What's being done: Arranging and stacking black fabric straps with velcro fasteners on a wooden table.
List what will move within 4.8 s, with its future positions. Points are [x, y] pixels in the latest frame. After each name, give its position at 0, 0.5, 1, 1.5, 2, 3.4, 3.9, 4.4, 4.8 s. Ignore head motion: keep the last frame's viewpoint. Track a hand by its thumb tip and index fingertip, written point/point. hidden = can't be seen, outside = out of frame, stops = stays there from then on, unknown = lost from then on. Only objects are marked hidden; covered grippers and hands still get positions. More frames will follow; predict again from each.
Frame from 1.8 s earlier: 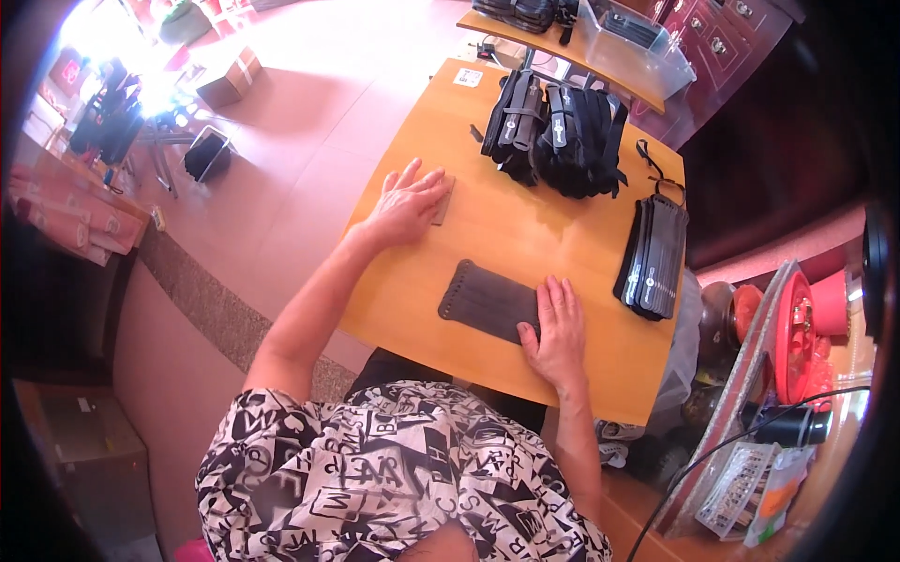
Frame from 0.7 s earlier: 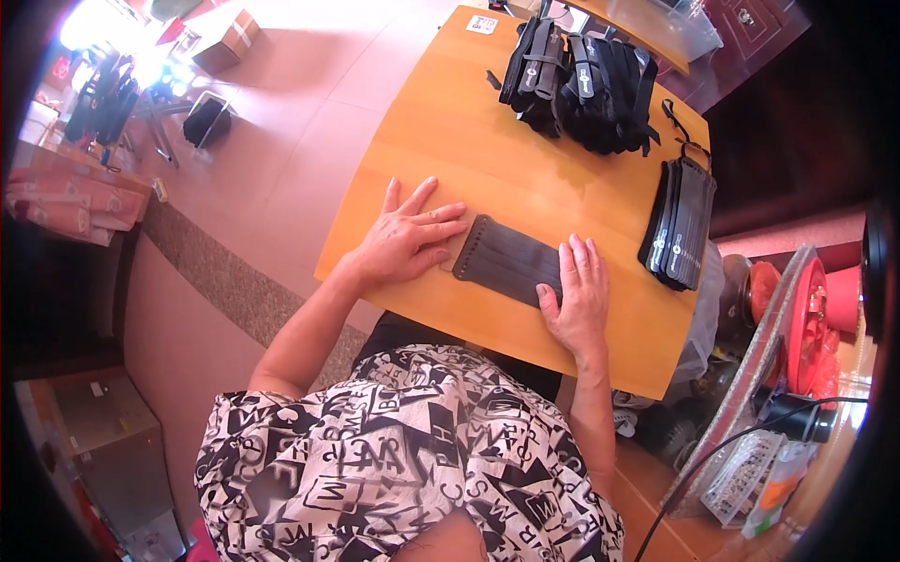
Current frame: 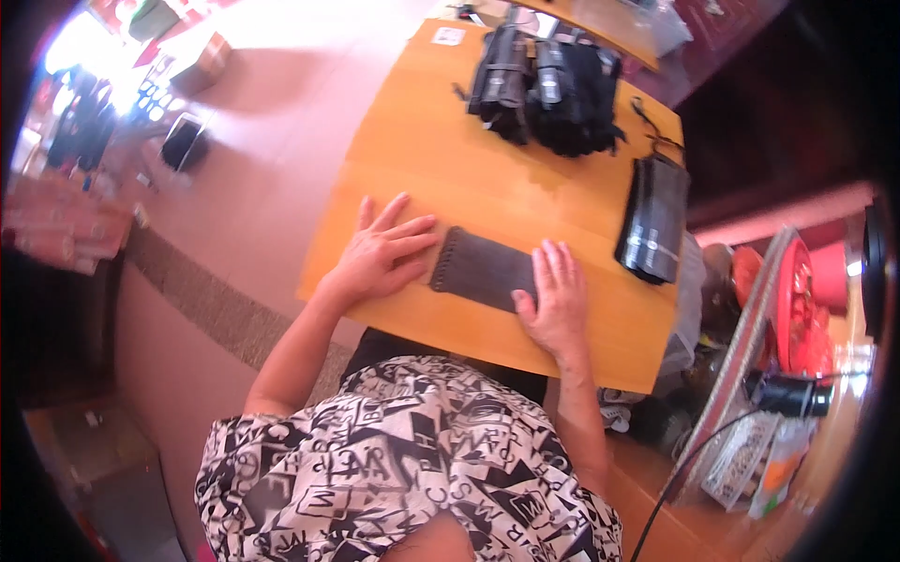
flat panel of black velcro straps: [495, 273] [506, 276] [507, 274] [501, 273] [498, 275] [575, 240] [669, 206] [667, 206] [659, 207]
small brown bar: [427, 257] [405, 241] stops
left hand: [414, 268]/[431, 241] [485, 297]/[501, 251] [457, 234]/[472, 213] [356, 188]/[396, 189] [364, 252]/[405, 265] [487, 287]/[503, 225] [474, 291]/[495, 246] [476, 291]/[498, 247] [485, 303]/[505, 257]
right hand: [520, 291]/[543, 252] [487, 292]/[511, 251] [579, 277]/[585, 259] [568, 279]/[580, 270] [563, 269]/[574, 276] [548, 316]/[600, 252] [651, 228]/[692, 210] [643, 234]/[682, 211] [636, 235]/[682, 213]

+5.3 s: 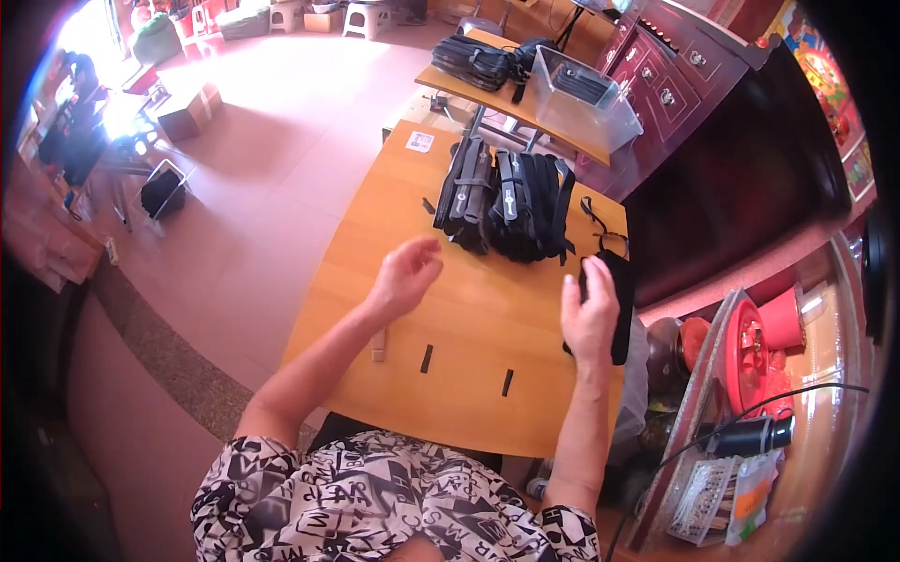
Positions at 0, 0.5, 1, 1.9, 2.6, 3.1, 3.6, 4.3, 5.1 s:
narrow stack of black velcro straps: hidden [445, 183] [444, 180] [418, 151] [406, 67] [434, 339] [419, 390] [428, 394] [445, 385]
left hand: [443, 269]/[439, 243] [441, 229]/[439, 199] [426, 212]/[426, 195] [380, 159]/[385, 156] [368, 92]/[376, 106] [394, 380]/[400, 357] [422, 405]/[429, 383] [435, 403]/[443, 381] [450, 400]/[448, 381]
right hand: [570, 281]/[587, 261] [447, 237]/[449, 203] [444, 222]/[450, 210] [438, 215]/[462, 217] [450, 179]/[471, 152] [478, 304]/[474, 294] [446, 394]/[451, 370] [454, 401]/[449, 392] [456, 389]/[447, 386]

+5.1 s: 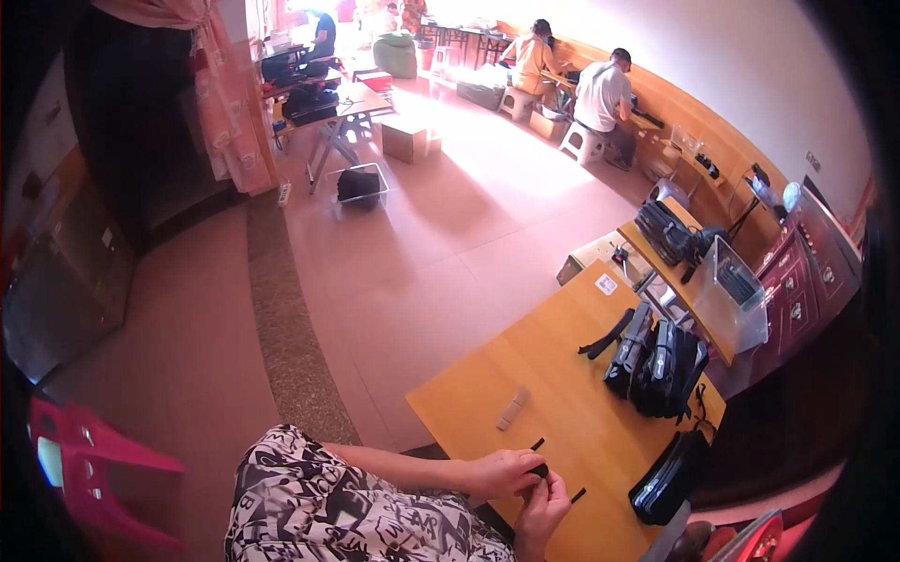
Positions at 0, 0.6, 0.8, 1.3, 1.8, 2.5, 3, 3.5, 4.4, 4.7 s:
narrow stack of black velcro straps: [539, 471] [541, 482] [539, 477] [533, 485] [531, 469] [532, 465] [529, 468] [524, 474] [517, 479] [479, 473]
left hand: [536, 483]/[542, 470] [535, 496]/[543, 481] [534, 493]/[544, 478] [528, 493]/[535, 484] [530, 471]/[531, 472] [527, 466]/[533, 467] [523, 470]/[527, 470] [519, 480]/[524, 474] [511, 478]/[532, 478] [512, 443]/[523, 446]
right hand: [546, 477]/[538, 473] [545, 486]/[538, 493] [547, 486]/[541, 491] [540, 491]/[532, 492] [543, 476]/[530, 484] [540, 478]/[526, 478] [538, 477]/[522, 479] [532, 482]/[519, 483] [519, 483]/[509, 485] [526, 482]/[520, 481]

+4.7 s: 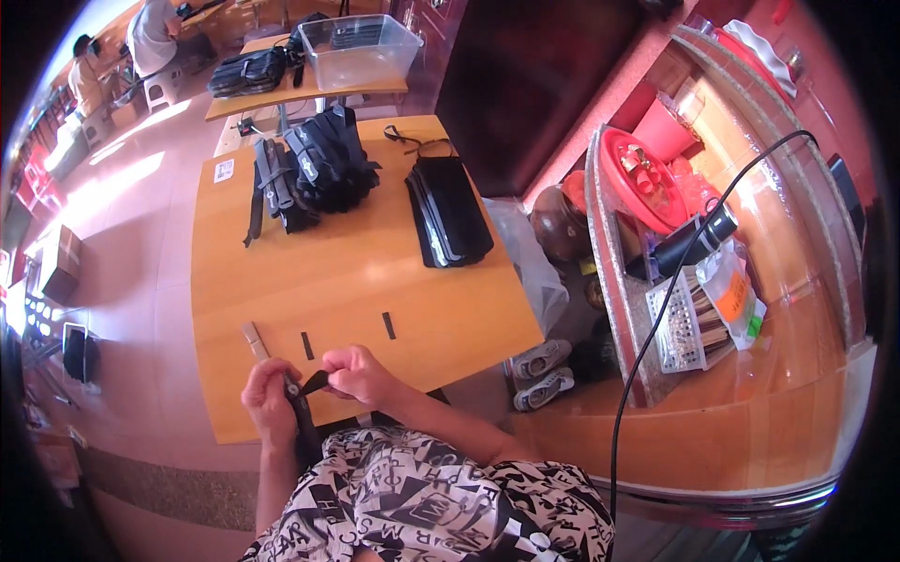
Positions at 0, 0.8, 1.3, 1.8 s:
narrow stack of black velcro straps: [302, 424] [275, 362] [272, 404] [135, 388]
single black velcro strap: [314, 382] [309, 368] [274, 370] [339, 363]
left hand: [283, 377]/[290, 368] [293, 370]/[288, 371] [249, 347]/[251, 352] [111, 362]/[116, 358]
right hand: [331, 382]/[327, 389] [309, 372]/[316, 384] [282, 357]/[299, 380] [415, 356]/[428, 368]

